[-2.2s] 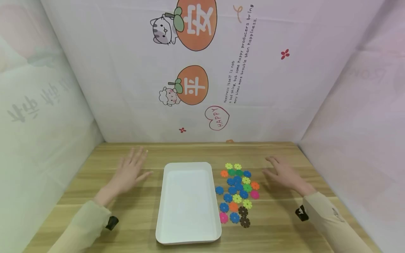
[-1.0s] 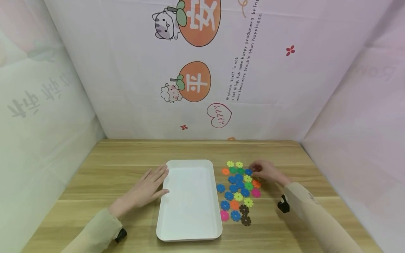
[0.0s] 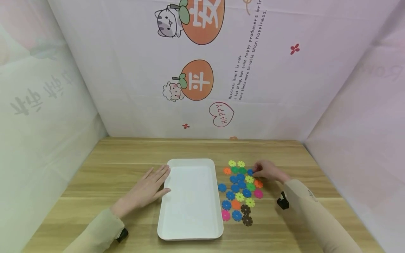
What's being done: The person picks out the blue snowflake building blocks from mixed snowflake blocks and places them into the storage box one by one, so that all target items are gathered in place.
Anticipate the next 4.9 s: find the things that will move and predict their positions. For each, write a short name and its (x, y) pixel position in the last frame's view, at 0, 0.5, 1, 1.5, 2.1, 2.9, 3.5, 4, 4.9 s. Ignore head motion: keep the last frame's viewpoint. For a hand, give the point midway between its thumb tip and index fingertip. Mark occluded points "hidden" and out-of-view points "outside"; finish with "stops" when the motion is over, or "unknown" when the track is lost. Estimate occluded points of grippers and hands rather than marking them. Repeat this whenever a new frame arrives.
blue snowflake block: (251, 172) (251, 172) (252, 172) (253, 172) (234, 175) (197, 197) (183, 219) (179, 220) (179, 222)
right hand: (257, 174) (255, 172) (258, 172) (259, 170) (240, 174) (204, 194) (189, 215) (186, 217) (218, 179)

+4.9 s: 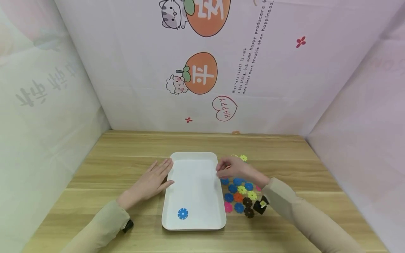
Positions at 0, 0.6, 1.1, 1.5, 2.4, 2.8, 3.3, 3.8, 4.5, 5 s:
blue snowflake block: (243, 172) (243, 172) (243, 171) (243, 171) (241, 169) (233, 165) (212, 172) (192, 191) (186, 202) (185, 203)
right hand: (222, 174) (249, 167) (250, 173) (248, 172) (247, 166) (239, 164) (219, 170) (198, 188) (193, 198) (191, 199)

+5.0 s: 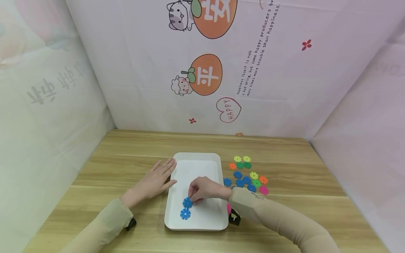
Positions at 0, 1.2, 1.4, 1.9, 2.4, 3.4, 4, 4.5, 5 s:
blue snowflake block: (238, 175) (238, 175) (238, 175) (238, 175) (238, 175) (238, 172) (227, 167) (208, 177) (194, 190)
right hand: (194, 199) (194, 196) (201, 189) (234, 171) (244, 174) (243, 170) (234, 165) (214, 175) (200, 186)

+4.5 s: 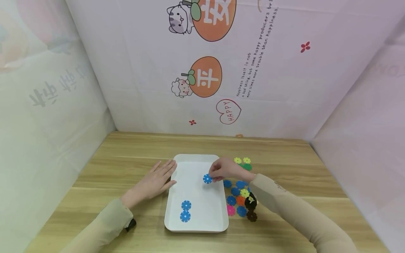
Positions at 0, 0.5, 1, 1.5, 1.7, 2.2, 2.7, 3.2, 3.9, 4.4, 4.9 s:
blue snowflake block: (208, 179) (194, 191) (189, 194) stops
blue snowflake block: (247, 181) (247, 181) (247, 181) (247, 181) (247, 181) (247, 181) (247, 181) (247, 181) (247, 181) (246, 180) (236, 171)
right hand: (214, 176) (200, 187) (194, 190) (193, 191) (193, 189) (214, 173) (244, 176) (251, 181) (251, 183) (251, 178) (241, 168)

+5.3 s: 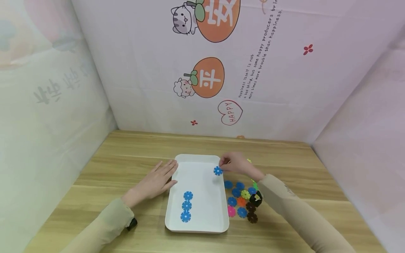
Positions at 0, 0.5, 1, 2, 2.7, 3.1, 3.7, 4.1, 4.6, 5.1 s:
blue snowflake block: (218, 171) (198, 182) (192, 185) (188, 186) stops
right hand: (225, 168) (204, 179) (198, 183) (194, 183) (220, 173) (242, 178) (256, 189) stops

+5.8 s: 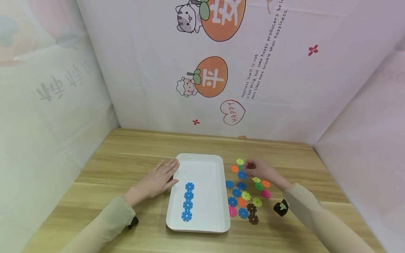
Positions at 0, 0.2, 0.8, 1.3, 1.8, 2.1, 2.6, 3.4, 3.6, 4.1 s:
blue snowflake block: (242, 175) (233, 170) (205, 174) (194, 176) (192, 177) stops
right hand: (248, 172) (239, 167) (210, 171) (200, 173) (196, 174) (195, 174) (198, 173) (232, 171) (241, 176) (247, 186)

